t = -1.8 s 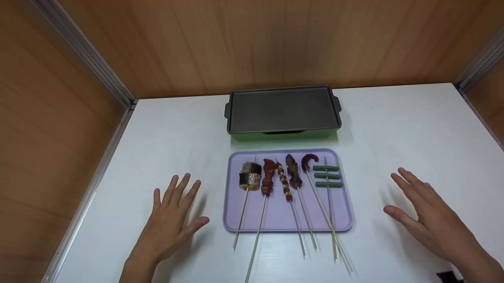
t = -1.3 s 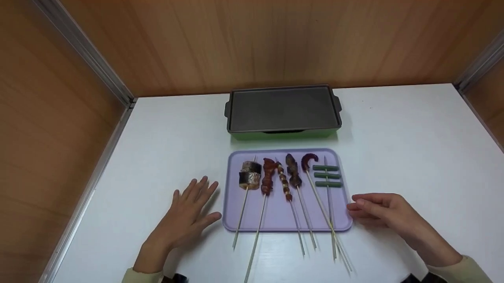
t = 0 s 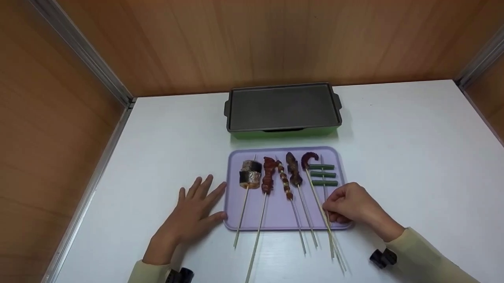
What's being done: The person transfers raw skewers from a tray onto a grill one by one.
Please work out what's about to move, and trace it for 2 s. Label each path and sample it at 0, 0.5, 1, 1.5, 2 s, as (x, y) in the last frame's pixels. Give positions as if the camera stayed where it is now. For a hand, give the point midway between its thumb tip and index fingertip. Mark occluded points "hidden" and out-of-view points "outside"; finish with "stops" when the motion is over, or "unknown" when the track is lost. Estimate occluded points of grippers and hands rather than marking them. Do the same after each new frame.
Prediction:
green bean skewer: (323, 175) (328, 172) (335, 149) (332, 110) (322, 100)
right hand: (322, 207) (332, 202) (340, 182) (333, 139) (324, 122)

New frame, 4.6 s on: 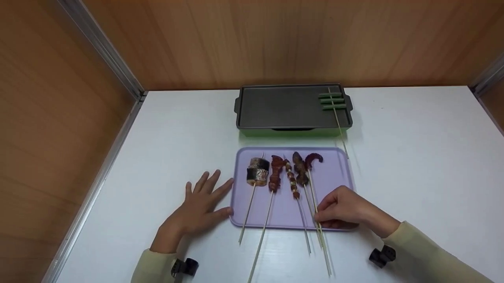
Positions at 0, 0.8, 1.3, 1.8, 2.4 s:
curved octopus tentacle skewer: (309, 164) (309, 162) (314, 155) (308, 117) (305, 94)
right hand: (312, 217) (321, 212) (327, 209) (317, 170) (307, 135)

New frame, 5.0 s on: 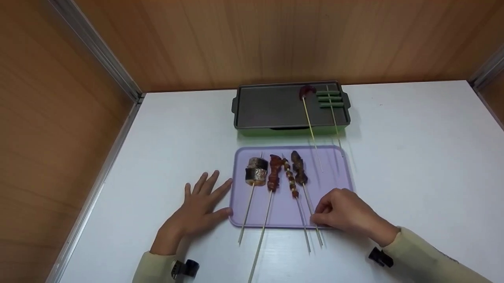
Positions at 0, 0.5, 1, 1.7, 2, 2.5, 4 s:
dark brown meat skewer: (298, 168) (298, 168) (299, 166) (290, 154) (290, 129) (293, 102) (293, 99)
right hand: (310, 220) (311, 216) (313, 211) (310, 205) (304, 179) (297, 140) (297, 134)

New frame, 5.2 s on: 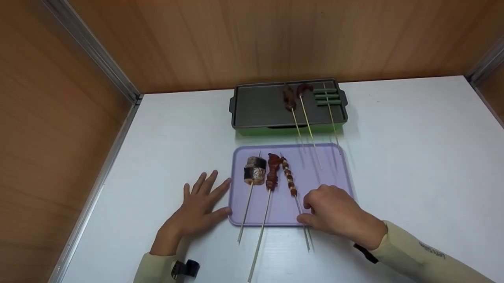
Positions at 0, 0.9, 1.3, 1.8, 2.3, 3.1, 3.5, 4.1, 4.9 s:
thin brown and yellow meat skewer: (289, 178) (289, 176) (294, 171) (295, 169) (279, 154) (280, 106) (279, 105) stops
right hand: (298, 217) (299, 217) (302, 212) (306, 211) (293, 196) (280, 140) (278, 134) (276, 131) (286, 167)

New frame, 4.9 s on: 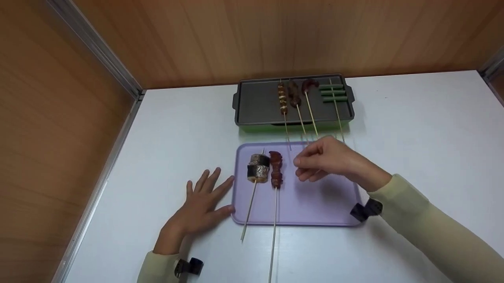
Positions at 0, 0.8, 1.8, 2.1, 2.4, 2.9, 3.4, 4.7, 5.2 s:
red meat skewer: (276, 170) (276, 170) (276, 167) (277, 166) (274, 165) (261, 142) (268, 110) (272, 94) (272, 94)
right hand: (290, 165) (271, 211) (275, 212) (280, 210) (282, 209) (271, 185) (269, 147) (269, 124) (272, 125)

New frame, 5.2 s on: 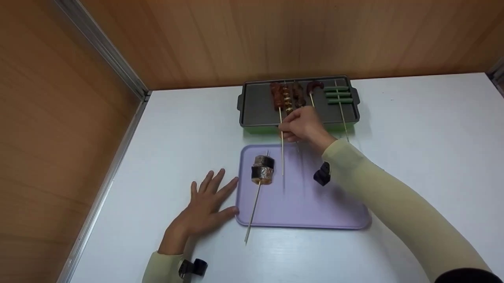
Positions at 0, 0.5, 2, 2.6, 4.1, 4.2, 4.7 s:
silver and black fish skewer: (263, 170) (263, 170) (263, 170) (262, 170) (268, 178) (266, 181) (241, 177)
right hand: (276, 127) (279, 131) (256, 213) (246, 216) (283, 222) (281, 224) (264, 225)

